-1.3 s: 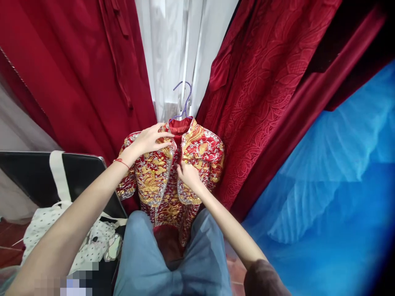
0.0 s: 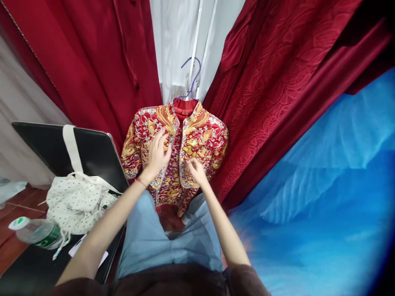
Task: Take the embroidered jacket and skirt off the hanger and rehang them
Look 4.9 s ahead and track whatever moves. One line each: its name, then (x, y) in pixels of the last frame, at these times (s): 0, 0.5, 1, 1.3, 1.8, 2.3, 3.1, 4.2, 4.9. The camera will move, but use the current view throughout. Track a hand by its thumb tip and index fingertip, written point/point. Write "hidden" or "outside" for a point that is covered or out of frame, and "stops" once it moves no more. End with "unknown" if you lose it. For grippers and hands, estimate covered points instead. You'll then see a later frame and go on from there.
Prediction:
red and gold embroidered jacket: (177, 148) (178, 138) (179, 136) stops
left hand: (169, 146)/(169, 136) (161, 182)/(163, 183) (157, 176)/(158, 177) (160, 183)/(157, 186) (173, 196)/(167, 201) unknown
right hand: (188, 162)/(187, 165) (182, 178)/(181, 183) (183, 187)/(183, 188) (180, 191)/(181, 191) (177, 190)/(179, 184) (175, 190)/(180, 184) (178, 192)/(179, 191) (178, 192)/(180, 185) (177, 192)/(179, 184)

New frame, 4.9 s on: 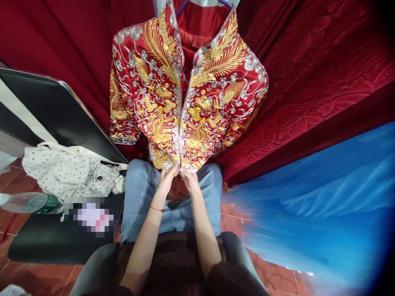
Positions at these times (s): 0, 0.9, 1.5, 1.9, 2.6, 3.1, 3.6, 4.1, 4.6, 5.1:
red and gold embroidered jacket: (184, 92) (183, 93) (183, 93) (185, 92) (184, 92) (183, 93) (183, 93) (183, 103) (180, 105) (184, 114)
left hand: (177, 165)/(173, 157) (174, 165)/(172, 160) (175, 166)/(172, 161) (176, 167)/(173, 162) (175, 168)/(171, 162) (174, 170)/(171, 164) (175, 168)/(173, 164) (176, 168)/(173, 172) (175, 154)/(177, 149) (181, 150)/(179, 150)
right hand: (180, 169)/(183, 159) (177, 167)/(178, 167) (178, 168)/(179, 167) (180, 167)/(181, 168) (182, 175)/(191, 187) (176, 168)/(176, 176) (178, 164)/(178, 172) (178, 148)/(178, 153) (177, 147)/(175, 152) unknown

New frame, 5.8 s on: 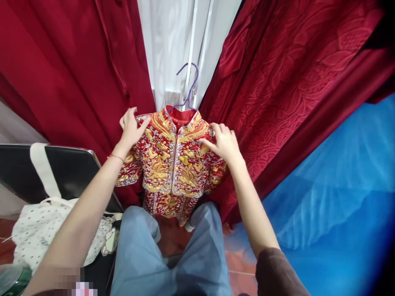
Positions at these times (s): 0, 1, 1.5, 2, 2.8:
left hand: (148, 121)/(138, 113) (153, 126)/(139, 129) (149, 128)/(139, 129) (142, 139)/(133, 130) (128, 142)/(123, 140)
right hand: (201, 138)/(211, 124) (199, 125)/(208, 130) (203, 139)/(217, 132) (209, 153)/(225, 141) (240, 165)/(242, 160)

